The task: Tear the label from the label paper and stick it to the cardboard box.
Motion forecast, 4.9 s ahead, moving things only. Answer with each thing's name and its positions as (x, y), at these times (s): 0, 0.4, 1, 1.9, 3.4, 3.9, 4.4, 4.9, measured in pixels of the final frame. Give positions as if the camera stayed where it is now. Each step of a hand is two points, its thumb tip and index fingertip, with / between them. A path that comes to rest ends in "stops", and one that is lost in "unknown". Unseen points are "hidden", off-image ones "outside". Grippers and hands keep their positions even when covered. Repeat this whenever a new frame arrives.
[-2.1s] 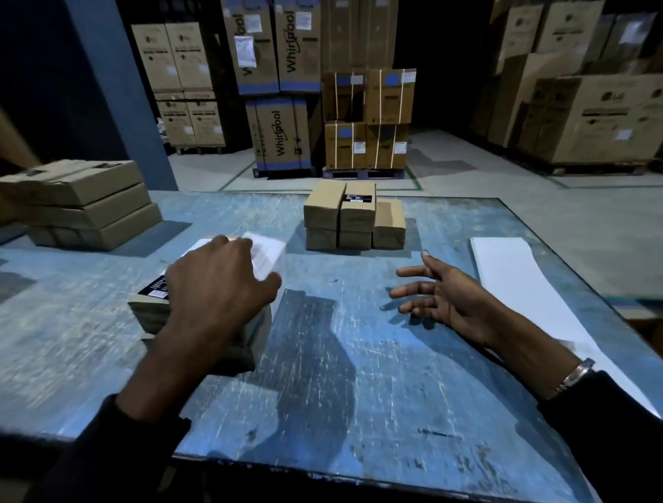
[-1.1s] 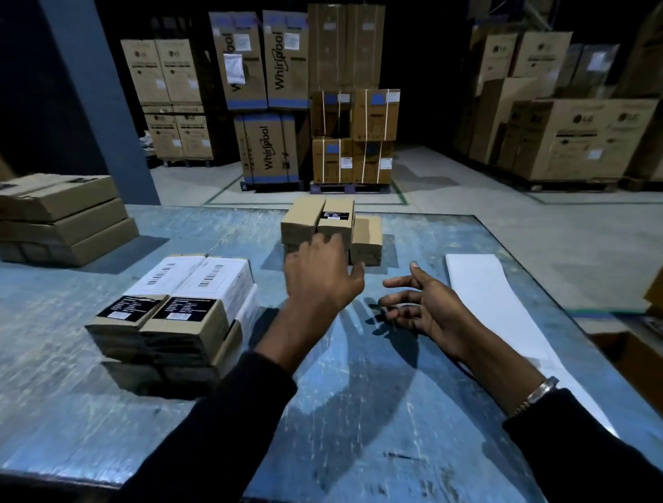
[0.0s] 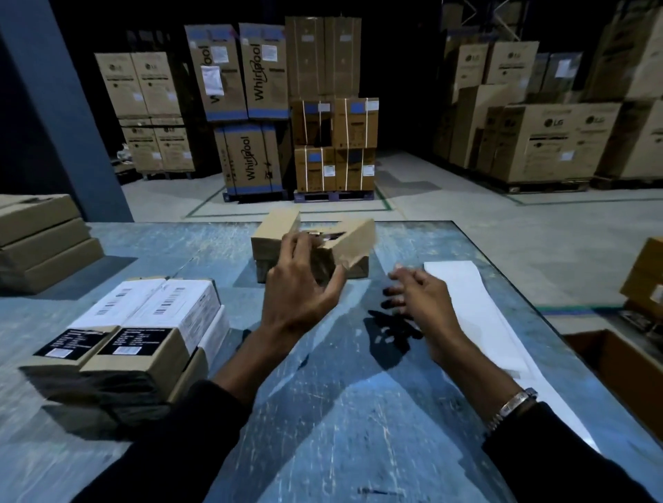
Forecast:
small cardboard box with black sticker: (338, 247) (355, 340) (359, 388) (351, 391) stops
long white label paper strip: (497, 347) (497, 347) (497, 347) (509, 394) (473, 311) (509, 319) (534, 353) (573, 412)
white barcode shipping label: hidden hidden hidden hidden (520, 458) (539, 428) (568, 453) outside
left hand: (342, 264)/(321, 244) (335, 348)/(330, 310) (352, 400)/(353, 364) (477, 409)/(446, 366) (530, 401)/(484, 372) (529, 399)/(498, 364) (539, 409)/(516, 385) outside
right hand: (397, 264)/(389, 277) (373, 294)/(375, 311) (369, 340)/(372, 345) (516, 370)/(496, 340) (448, 237)/(450, 233) (501, 282)/(498, 278) outside/(541, 462) outside

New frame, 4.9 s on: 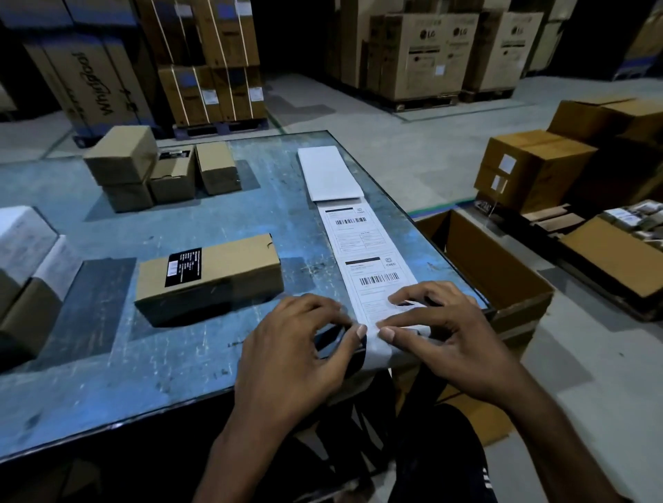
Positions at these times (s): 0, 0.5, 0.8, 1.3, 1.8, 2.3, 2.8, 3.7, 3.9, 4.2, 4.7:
white barcode shipping label: (385, 292) (380, 287) (373, 281) (374, 275) (372, 274) (376, 271) (423, 250) (301, 227) (269, 226) (243, 223) (242, 244)
left hand: (363, 325)/(351, 327) (379, 320)/(363, 322) (372, 327)/(368, 317) (370, 335)/(366, 319) (371, 284)/(348, 258) (390, 315)/(351, 209) (392, 316)/(345, 216) (283, 197)/(279, 182) (248, 183)/(241, 165) (213, 182)/(212, 165) (217, 205)/(223, 187)
right hand: (387, 329)/(380, 320) (390, 314)/(384, 312) (369, 328)/(371, 313) (399, 286)/(396, 281) (399, 274)/(395, 273) (410, 274)/(404, 276) (468, 217)/(463, 229) (331, 269)/(337, 265) (266, 323)/(299, 256) (290, 242)/(307, 232) (289, 270)/(301, 246)

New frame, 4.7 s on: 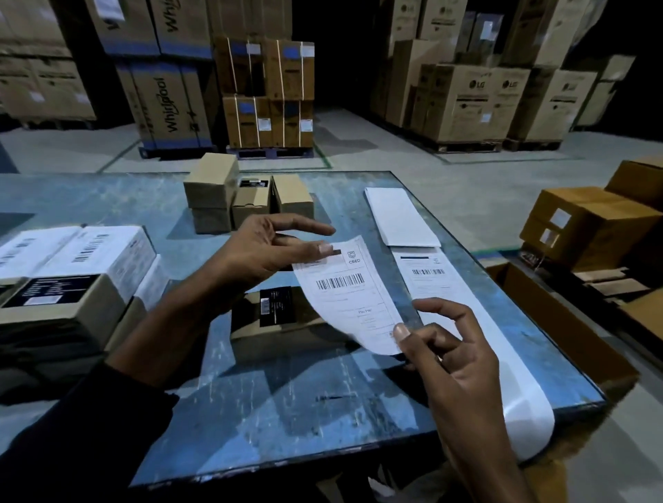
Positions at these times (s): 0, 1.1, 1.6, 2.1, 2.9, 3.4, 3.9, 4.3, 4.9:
white barcode shipping label: (348, 295) (330, 310) (330, 310) (332, 303) (330, 315) (336, 310) (331, 297) (328, 296) (324, 310)
left hand: (324, 250)/(328, 231) (314, 271)/(320, 245) (318, 274)/(321, 249) (318, 269)/(323, 243) (320, 276)/(322, 248) (328, 270)/(311, 237) (287, 247)/(282, 250) (256, 289)/(273, 281) (256, 288)/(271, 290)
right hand: (401, 332)/(417, 308) (383, 351)/(374, 343) (381, 353)/(372, 341) (387, 355)/(375, 335) (382, 356)/(370, 343) (409, 330)/(401, 335) (236, 345)/(263, 290) (247, 369)/(285, 280) (314, 311)/(351, 230)

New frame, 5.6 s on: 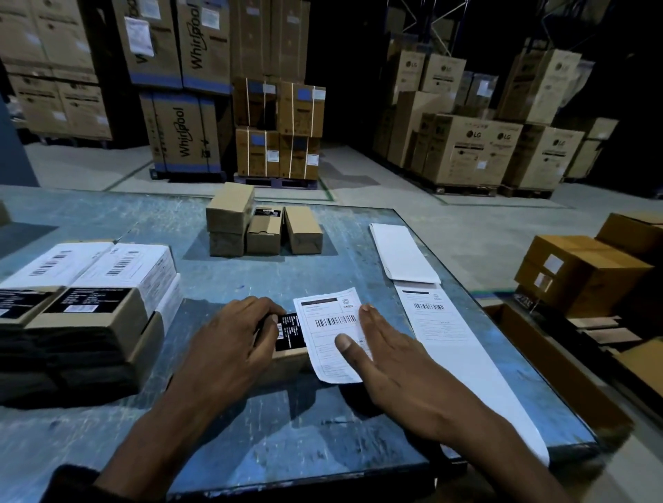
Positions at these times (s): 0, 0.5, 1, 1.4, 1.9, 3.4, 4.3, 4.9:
small cardboard box with black sticker: (292, 347) (289, 346) (289, 349) (285, 343) (290, 347) (305, 328) (313, 241) (317, 233)
white barcode shipping label: (336, 334) (344, 324) (338, 336) (346, 325) (333, 336) (339, 323) (331, 255) (338, 255)
left hand: (272, 317)/(283, 317) (270, 321)/(285, 315) (268, 320)/(285, 315) (270, 321)/(287, 315) (267, 319)/(283, 314) (289, 378)/(291, 299) (318, 236)/(277, 230) (324, 242)/(276, 217)
right hand: (346, 337)/(357, 304) (278, 370)/(294, 312) (348, 348)/(355, 316) (272, 363)/(287, 310) (342, 345)/(345, 301) (366, 291)/(360, 291) (352, 224)/(348, 237) (339, 243)/(348, 231)

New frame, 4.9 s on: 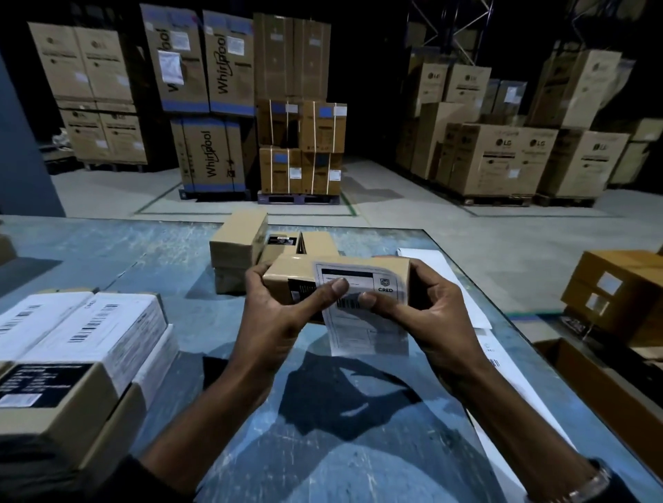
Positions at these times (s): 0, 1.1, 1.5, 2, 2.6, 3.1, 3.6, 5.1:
small cardboard box with black sticker: (334, 285) (323, 303) (328, 300) (322, 306) (321, 311) (324, 315) (339, 306) (346, 300)
white barcode shipping label: (363, 309) (358, 330) (361, 331) (354, 334) (345, 342) (344, 339) (366, 321) (379, 297)
left hand: (343, 295)/(285, 256) (319, 279)/(262, 274) (353, 291)/(274, 271) (293, 276)/(270, 283) (321, 275)/(286, 280) (301, 276)/(290, 293) (331, 275)/(291, 266) (323, 330)/(316, 252)
right hand: (363, 296)/(375, 274) (402, 278)/(369, 291) (360, 295)/(363, 276) (415, 261)/(358, 267) (371, 296)/(347, 263) (389, 270)/(350, 262) (397, 256)/(367, 283) (407, 271)/(382, 282)

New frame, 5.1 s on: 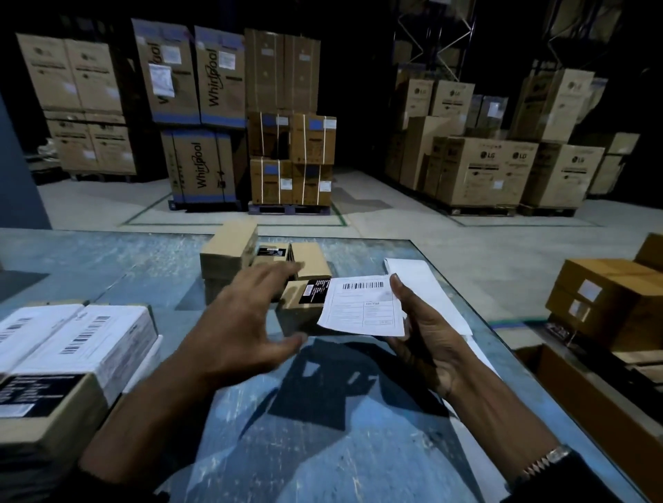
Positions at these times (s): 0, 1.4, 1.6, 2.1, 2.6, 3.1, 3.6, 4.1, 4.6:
small cardboard box with black sticker: (331, 308) (330, 372) (329, 373) (331, 370) (330, 370) (332, 367) (329, 369) stops
white barcode shipping label: (363, 305) (352, 342) (356, 349) (358, 346) (356, 343) (356, 343) (351, 341) (348, 340) (344, 340)
left hand: (309, 338)/(303, 263) (329, 387)/(339, 329) (330, 386)/(343, 326) (332, 385)/(351, 348) (336, 381)/(318, 354) (339, 351)/(341, 327) (338, 349)/(344, 330) (318, 327)/(337, 324) (302, 318)/(324, 323)
right hand: (389, 280)/(366, 291) (369, 386)/(349, 336) (369, 384)/(350, 341) (384, 383)/(354, 309) (351, 380)/(335, 343) (354, 317)/(343, 299) (371, 305)/(350, 297) (347, 313)/(346, 299) (346, 304)/(349, 300)

